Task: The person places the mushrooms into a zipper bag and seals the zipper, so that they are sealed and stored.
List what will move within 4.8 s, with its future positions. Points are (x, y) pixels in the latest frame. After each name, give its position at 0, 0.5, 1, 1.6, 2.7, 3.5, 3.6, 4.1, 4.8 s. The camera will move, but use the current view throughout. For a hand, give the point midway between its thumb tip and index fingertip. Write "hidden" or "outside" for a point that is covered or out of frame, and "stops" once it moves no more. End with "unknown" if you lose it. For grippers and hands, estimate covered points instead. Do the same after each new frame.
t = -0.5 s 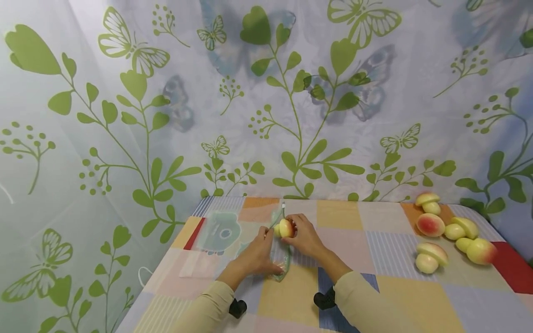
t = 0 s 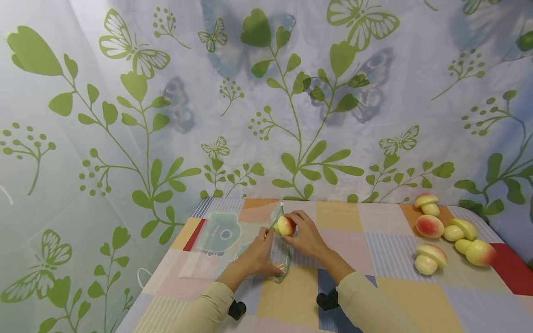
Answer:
yellow toy mushroom with red-tipped cap: (285, 226) (282, 230) (281, 230) (274, 227) (261, 227) stops
right hand: (287, 229) (285, 232) (283, 231) (280, 232) (282, 235) (293, 228) (295, 228) (307, 227) (324, 224)

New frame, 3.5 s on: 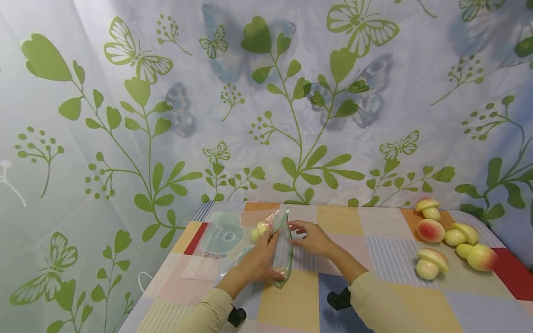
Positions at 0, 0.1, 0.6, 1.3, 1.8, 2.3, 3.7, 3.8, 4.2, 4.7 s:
right hand: (293, 233) (295, 232) (308, 231) (325, 229) (338, 228) (357, 229) (436, 253) (438, 255) stops

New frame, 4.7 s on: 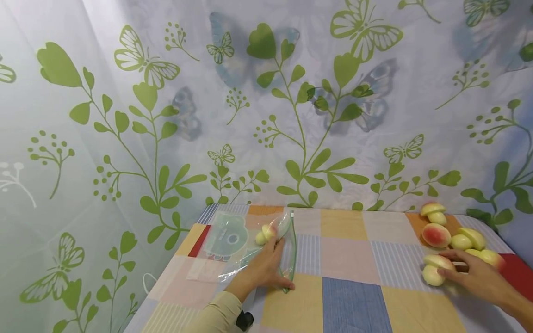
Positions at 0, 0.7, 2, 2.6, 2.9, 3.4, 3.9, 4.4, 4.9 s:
pale toy mushroom with pinkish cap: (436, 269) (423, 264) (383, 252) (368, 248) (356, 247) (340, 245) (322, 240) (307, 241) (294, 242)
right hand: (444, 262) (430, 258) (388, 247) (372, 242) (361, 242) (346, 240) (327, 236) (311, 237) (299, 237)

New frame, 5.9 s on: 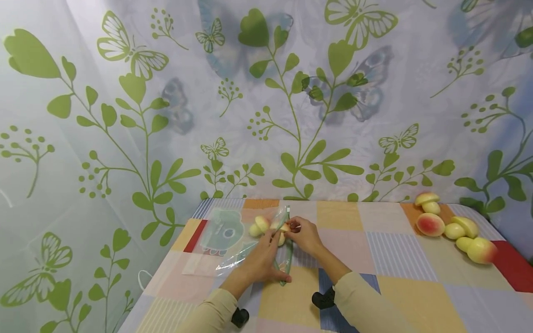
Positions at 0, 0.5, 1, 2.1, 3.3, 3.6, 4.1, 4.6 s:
pale toy mushroom with pinkish cap: (281, 233) (277, 232) (272, 229) stops
right hand: (289, 230) (289, 231) (284, 231) (299, 229) (329, 225) (341, 224) (358, 228) (388, 226)

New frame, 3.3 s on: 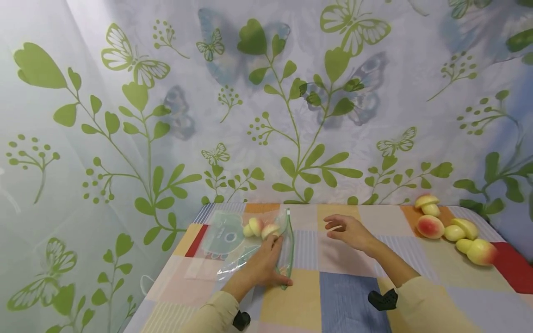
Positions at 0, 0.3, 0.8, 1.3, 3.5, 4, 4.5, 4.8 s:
bright yellow toy mushroom with red tip: (477, 251) (477, 251) (477, 251) (477, 251) hidden hidden (480, 249) (465, 241)
right hand: (329, 228) (340, 227) (358, 231) (387, 228) unknown

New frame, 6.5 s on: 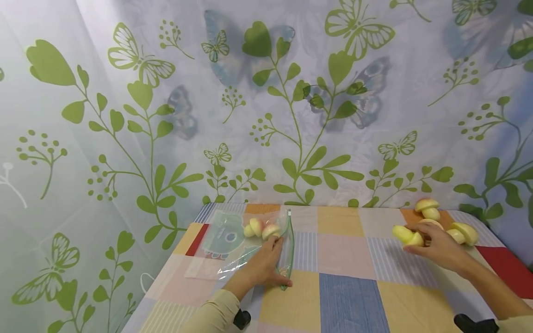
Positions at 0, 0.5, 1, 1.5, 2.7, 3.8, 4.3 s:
bright yellow toy mushroom with red tip: (409, 238) (397, 240) (380, 239) (362, 238) (317, 241) (293, 238) (288, 236)
right hand: (409, 239) (397, 242) (380, 241) (361, 239) (318, 242) (296, 238) (292, 239)

